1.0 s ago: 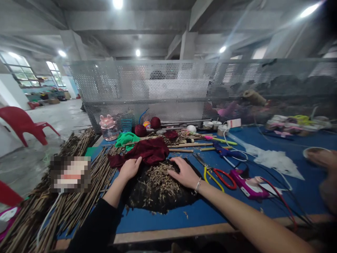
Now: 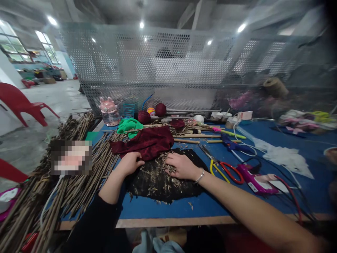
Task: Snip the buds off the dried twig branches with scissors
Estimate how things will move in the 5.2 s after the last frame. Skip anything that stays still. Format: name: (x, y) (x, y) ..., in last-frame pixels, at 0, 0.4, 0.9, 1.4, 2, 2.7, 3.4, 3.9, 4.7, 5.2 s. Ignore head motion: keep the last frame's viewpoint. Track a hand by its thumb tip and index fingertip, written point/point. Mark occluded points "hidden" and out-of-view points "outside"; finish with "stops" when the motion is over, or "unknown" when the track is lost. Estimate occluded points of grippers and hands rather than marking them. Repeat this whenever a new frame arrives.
maroon cloth: (146, 143) (145, 144) (139, 148) (141, 148) (141, 149) (142, 146) (142, 149) stops
handful of dried buds: (168, 167) (175, 157) (155, 138) (141, 144) (148, 147) stops
left hand: (143, 162)/(141, 161) (141, 165)/(144, 164) (145, 170)/(147, 169) (146, 172)/(145, 171) (167, 160)/(167, 157) (153, 149)/(151, 152) (157, 155)/(155, 157) (155, 155)/(157, 155) (154, 150)/(154, 155) (155, 151)/(155, 156)
right hand: (167, 171)/(167, 166) (170, 159)/(171, 159) (150, 142)/(151, 140) (142, 151)/(139, 139) (189, 153)/(186, 150) (187, 145)/(188, 147) (189, 150)/(188, 147) (163, 156)/(158, 153) (173, 162)/(168, 155) (164, 177)/(162, 174)

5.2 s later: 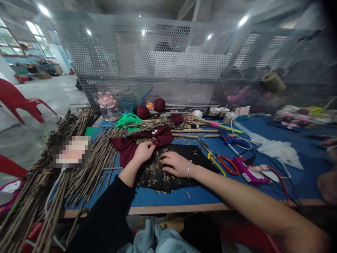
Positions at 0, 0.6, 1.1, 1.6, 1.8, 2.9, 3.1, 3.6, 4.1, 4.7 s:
maroon cloth: (141, 143) (147, 147) (145, 147) stops
thin bare stick: (112, 169) (112, 169) (112, 169) (112, 169) (112, 169) (112, 169) (112, 169) (119, 167) (116, 168) (112, 163)
left hand: (154, 145)/(154, 150) (149, 140)/(149, 141) (135, 133)/(136, 134) (140, 130)/(139, 131) (139, 128)/(139, 130) (137, 176)/(143, 166) (136, 178)/(139, 167) (119, 168)/(122, 167) (110, 173)/(118, 166) (157, 184)/(163, 183)
right hand: (163, 169)/(161, 166) (169, 169)/(166, 164) (176, 150)/(178, 152) (156, 133)/(158, 138) (143, 132)/(143, 134) (169, 165)/(166, 160) (144, 185)/(142, 174) (168, 173)/(167, 176) (165, 179)/(165, 177) (177, 157)/(176, 157)

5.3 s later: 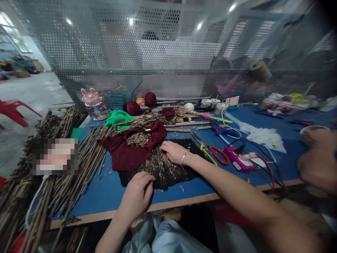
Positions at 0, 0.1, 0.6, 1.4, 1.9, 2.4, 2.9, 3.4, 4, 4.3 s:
maroon cloth: (133, 146) (133, 146) (133, 146) (131, 148) (131, 147) (132, 146) (134, 142) (140, 135) stops
black cloth: (162, 166) (162, 166) (162, 166) (162, 166) (162, 166) (162, 166) (162, 166) (156, 167) (142, 156) (167, 156)
left hand: (150, 183)/(157, 182) (151, 183)/(156, 182) (150, 183)/(156, 182) (150, 184)/(156, 182) (149, 183)/(156, 181) (132, 172)/(133, 163) (128, 149)/(128, 150) (122, 133)/(123, 135) stops
right hand: (167, 152)/(161, 153) (172, 156)/(168, 160) (165, 168)/(164, 158) (150, 131)/(152, 136) (165, 142)/(167, 141) (201, 166)/(204, 161) (202, 168)/(208, 171) (191, 160)/(192, 164) (144, 169)/(140, 166) (176, 164)/(173, 164)

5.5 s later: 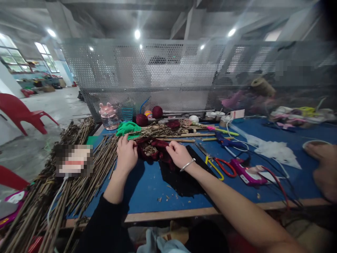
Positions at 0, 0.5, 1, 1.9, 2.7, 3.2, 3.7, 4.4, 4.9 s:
maroon cloth: (151, 150) (143, 156) (148, 165) (147, 183) (147, 183) (145, 183) (147, 182) (163, 159) (156, 161)
black cloth: (184, 174) (184, 174) (187, 166) (190, 169) stops
handful of dried buds: (150, 150) hidden hidden hidden hidden hidden hidden hidden (151, 159)
small bunch of dried twigs with buds: hidden hidden hidden hidden (143, 139) (128, 145) (142, 147) (168, 149) (178, 150)
left hand: (136, 146)/(137, 146) (150, 168)/(151, 160) (140, 161)/(142, 165) (139, 176)/(142, 182) (139, 176)/(141, 184) (139, 175)/(142, 183) (139, 174)/(142, 179) (162, 153)/(162, 151) (143, 160)/(147, 157)
right hand: (168, 147)/(172, 152) (153, 165)/(153, 169) (181, 176)/(173, 166) (153, 147)/(150, 144) (148, 140)/(144, 139) (129, 145)/(131, 144) unknown

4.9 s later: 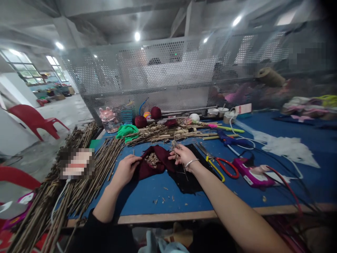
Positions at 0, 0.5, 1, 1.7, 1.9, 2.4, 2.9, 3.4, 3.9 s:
maroon cloth: (153, 163) (144, 176) (145, 176) (148, 170) (145, 169) (143, 172) stops
scissors with yellow and red handles: (216, 164) (216, 164) (216, 164) (216, 164) (216, 164) (213, 161) (215, 141) (182, 155) (174, 151)
small bunch of dried twigs with buds: (175, 150) (156, 150) hidden hidden hidden hidden hidden (133, 159) (137, 149)
left hand: (139, 162)/(143, 159) (138, 155)/(141, 150) (137, 159)/(134, 157) (131, 144)/(129, 142) (142, 151)/(139, 146) (136, 155)/(136, 155) (124, 161)/(134, 155) (131, 164)/(134, 157) (135, 150)/(135, 153)
right hand: (173, 148)/(173, 148) (159, 154)/(158, 154) (162, 154)/(163, 146) (179, 150)/(183, 153) (191, 149)/(192, 152) (215, 165)/(216, 159) (208, 142)/(214, 131) (173, 152)/(176, 145) (162, 153)/(165, 139)

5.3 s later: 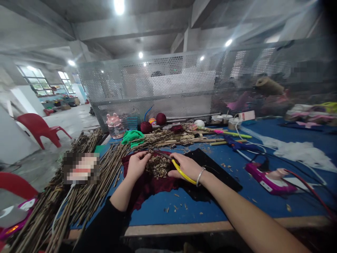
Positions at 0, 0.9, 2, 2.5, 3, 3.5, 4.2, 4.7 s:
small bunch of dried twigs with buds: (153, 154) (157, 156) (159, 161) (150, 154) (158, 157) (160, 161) stops
left hand: (151, 155)/(150, 154) (154, 158)/(154, 158) (159, 165)/(152, 162) (149, 154)/(146, 152) (157, 160)/(153, 159) (158, 164)/(154, 165) (158, 159)/(155, 159) (157, 162)/(156, 164)
right hand: (168, 175)/(169, 159) (168, 169)/(173, 164) (168, 174)/(176, 174) (170, 171)/(174, 163) (167, 172)/(173, 169) (168, 173)/(178, 175) (165, 175)/(170, 165) (166, 174)/(174, 173)

